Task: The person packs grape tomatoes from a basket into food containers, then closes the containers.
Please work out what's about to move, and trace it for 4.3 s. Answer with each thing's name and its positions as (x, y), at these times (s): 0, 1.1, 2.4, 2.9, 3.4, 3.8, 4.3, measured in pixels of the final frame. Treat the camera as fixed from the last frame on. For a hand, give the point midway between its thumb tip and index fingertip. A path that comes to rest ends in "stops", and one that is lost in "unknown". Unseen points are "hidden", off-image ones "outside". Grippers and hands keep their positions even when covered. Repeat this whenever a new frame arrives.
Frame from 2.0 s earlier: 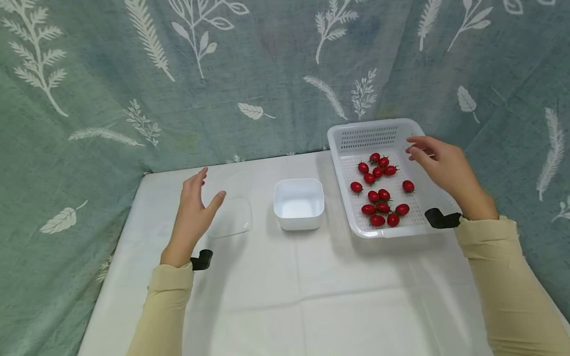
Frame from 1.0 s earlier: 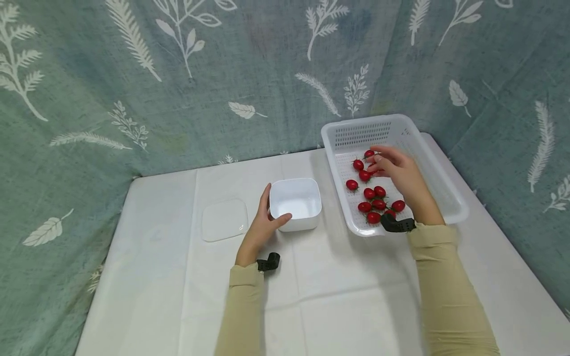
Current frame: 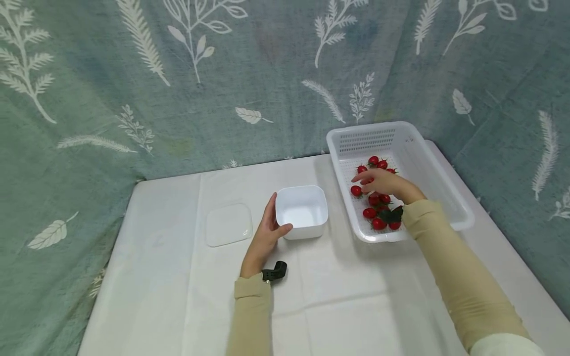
red grape tomato: (356, 191) (362, 190) (351, 185) (322, 193) (306, 201) (305, 205) (304, 206)
right hand: (347, 185) (348, 194) (340, 181) (309, 192) (294, 201) (292, 204) (291, 206)

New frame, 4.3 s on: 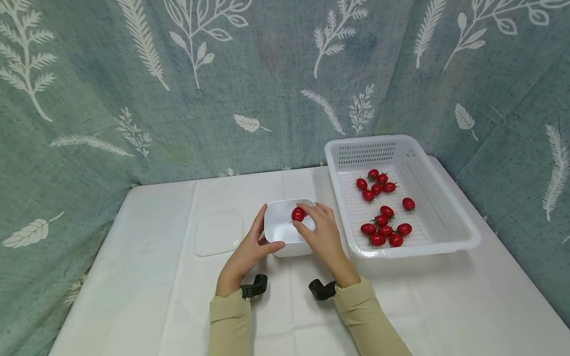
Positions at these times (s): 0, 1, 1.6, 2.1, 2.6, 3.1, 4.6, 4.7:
red grape tomato: (298, 215) (297, 239) stops
right hand: (285, 214) (288, 214) (281, 219) (293, 212) (323, 191) (347, 189) (355, 203) (356, 205)

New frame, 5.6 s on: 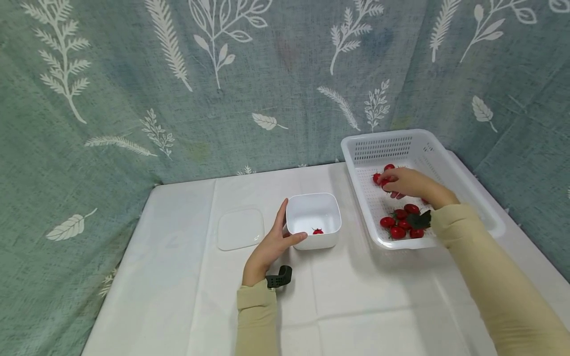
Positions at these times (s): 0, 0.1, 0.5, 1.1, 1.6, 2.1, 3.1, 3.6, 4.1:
red grape tomato: (386, 184) (386, 181) (386, 171) (370, 184) (361, 186) (347, 187) (322, 203) (323, 205) (322, 214)
right hand: (370, 186) (370, 183) (368, 171) (355, 180) (345, 185) (334, 184) (308, 202) stops

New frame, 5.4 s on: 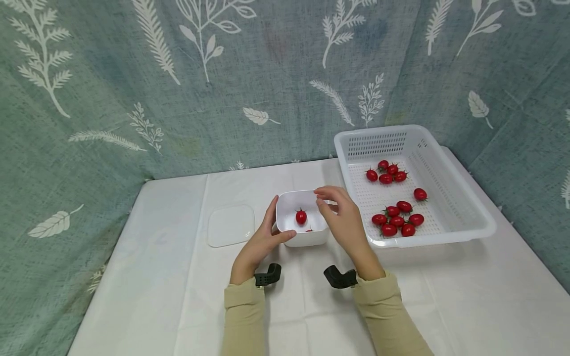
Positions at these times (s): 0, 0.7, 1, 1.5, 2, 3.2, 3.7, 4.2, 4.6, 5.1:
red grape tomato: (386, 179) (386, 179) (386, 179) (386, 179) (386, 179) (386, 179) (379, 185) (375, 195) (371, 192) (363, 186)
right hand: (306, 195) (302, 210) (313, 194) (332, 182) (351, 177) (368, 179) (364, 190) (363, 201) (359, 196) (351, 189)

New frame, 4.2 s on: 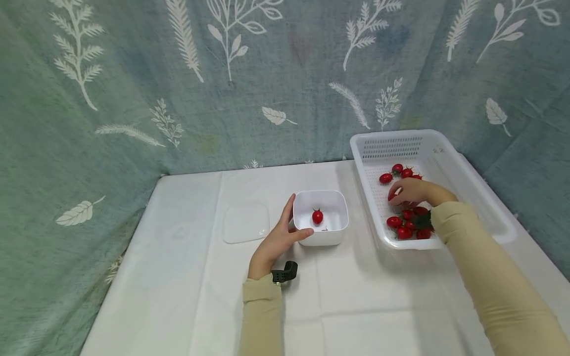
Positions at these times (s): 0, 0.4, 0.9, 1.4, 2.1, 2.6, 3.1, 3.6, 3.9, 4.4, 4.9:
red grape tomato: (393, 197) (391, 193) (385, 186) (378, 181) (373, 188) (362, 192) (354, 194) (338, 201) (333, 205) (333, 206) (335, 215)
right hand: (378, 202) (376, 197) (370, 190) (362, 184) (351, 189) (342, 193) (336, 197) (321, 201) (319, 203) stops

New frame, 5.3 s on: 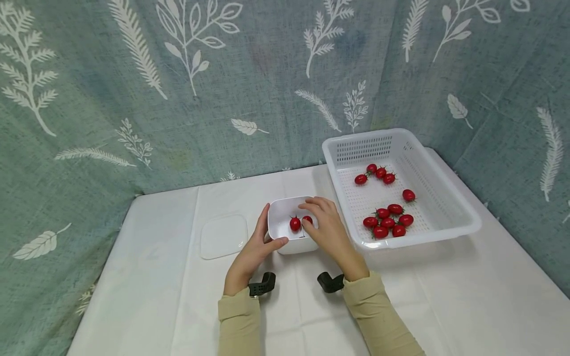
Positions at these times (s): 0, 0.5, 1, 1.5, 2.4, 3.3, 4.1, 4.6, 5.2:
red grape tomato: (409, 195) (409, 195) (409, 195) (409, 195) (409, 195) (409, 195) (409, 195) (405, 202) (394, 188)
right hand: (292, 213) (289, 212) (289, 219) (303, 220) (377, 199) (386, 195) (389, 191) (391, 205) (379, 194)

